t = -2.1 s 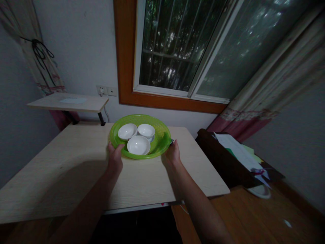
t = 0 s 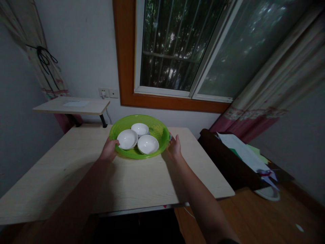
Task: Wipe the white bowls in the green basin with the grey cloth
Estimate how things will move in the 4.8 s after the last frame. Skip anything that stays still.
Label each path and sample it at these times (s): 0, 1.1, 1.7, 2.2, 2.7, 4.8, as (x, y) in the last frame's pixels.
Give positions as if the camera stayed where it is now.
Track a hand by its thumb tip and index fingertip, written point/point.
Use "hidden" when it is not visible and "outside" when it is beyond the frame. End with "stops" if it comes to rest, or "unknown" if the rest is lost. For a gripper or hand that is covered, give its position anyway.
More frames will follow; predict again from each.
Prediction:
grey cloth: (171, 137) (169, 134) (169, 139) (168, 144) (169, 144) (169, 140)
left hand: (121, 144)/(121, 133) (121, 144)/(120, 133) (120, 144)/(120, 133) (120, 143)/(118, 134) (119, 138)/(119, 132) (116, 138)/(115, 134)
right hand: (176, 135)/(169, 133) (168, 132)/(170, 130) (166, 132)/(166, 131) (167, 134)/(166, 136) (166, 133)/(165, 136) (166, 129)/(163, 132)

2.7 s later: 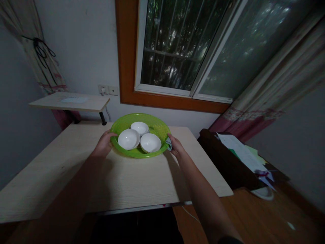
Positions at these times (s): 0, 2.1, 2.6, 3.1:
left hand: (119, 137)/(119, 130) (115, 136)/(115, 132) (116, 130)/(114, 123) unknown

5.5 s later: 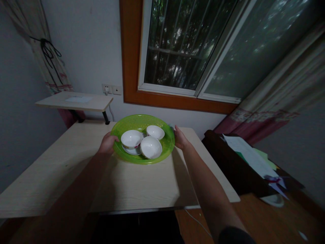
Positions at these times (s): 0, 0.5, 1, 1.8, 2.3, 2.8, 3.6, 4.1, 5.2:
grey cloth: (173, 129) (174, 146) (175, 136) (176, 145) (176, 143) (176, 142) (175, 147) (177, 142) hidden
right hand: (174, 126)/(165, 128) (178, 144)/(168, 143) (178, 128)/(166, 130) (181, 141)/(171, 139) (179, 133)/(166, 133) (181, 141)/(172, 139) (183, 144)/(173, 143) (179, 136)/(170, 132) (178, 133)/(166, 131)

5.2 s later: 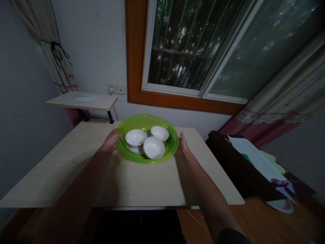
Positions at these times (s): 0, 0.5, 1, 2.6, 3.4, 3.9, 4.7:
grey cloth: hidden (179, 147) (180, 145) (178, 140) (179, 140) (176, 156) (170, 142)
right hand: (181, 133)/(169, 131) (185, 141)/(176, 141) (179, 142)/(176, 137) (178, 137)/(177, 138) (178, 131)/(173, 135) (178, 145)/(174, 144) (172, 150)/(172, 149)

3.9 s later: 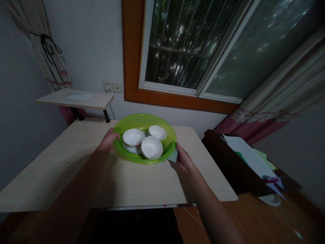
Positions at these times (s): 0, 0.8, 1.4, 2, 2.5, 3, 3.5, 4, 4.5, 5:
grey cloth: (173, 155) (167, 141) (167, 142) (171, 136) (168, 136) (163, 119) (156, 130) (156, 129) (156, 125) (161, 117)
white bowl: (134, 138) (134, 138) (134, 138) (134, 138) (134, 138) (134, 138) (132, 138) (134, 132) (137, 121) (145, 122)
left hand: (120, 136)/(122, 131) (120, 137)/(122, 130) (120, 136)/(121, 130) (120, 137)/(122, 131) (118, 137)/(122, 131) (120, 125)/(123, 117) (131, 134)/(133, 133) (128, 127)/(130, 125) (132, 125)/(131, 122) (140, 121)/(139, 118)
right hand: (175, 143)/(171, 143) (169, 149)/(169, 148) (164, 148)/(168, 153) (170, 142)/(169, 144) (171, 136)/(171, 137) (168, 111)/(168, 113) (159, 121)/(160, 123) (159, 121)/(159, 123) (162, 118)/(161, 120) (168, 112)/(167, 113)

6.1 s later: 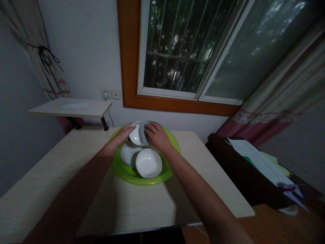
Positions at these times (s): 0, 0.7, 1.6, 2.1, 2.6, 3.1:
grey cloth: (144, 131) (144, 134) (144, 132) (138, 137) (140, 130) (136, 137)
right hand: (148, 136)/(143, 132) (138, 149)/(139, 144) (137, 150)/(137, 139) (136, 153)/(134, 143) (135, 151)/(137, 135) (136, 149)/(140, 143)

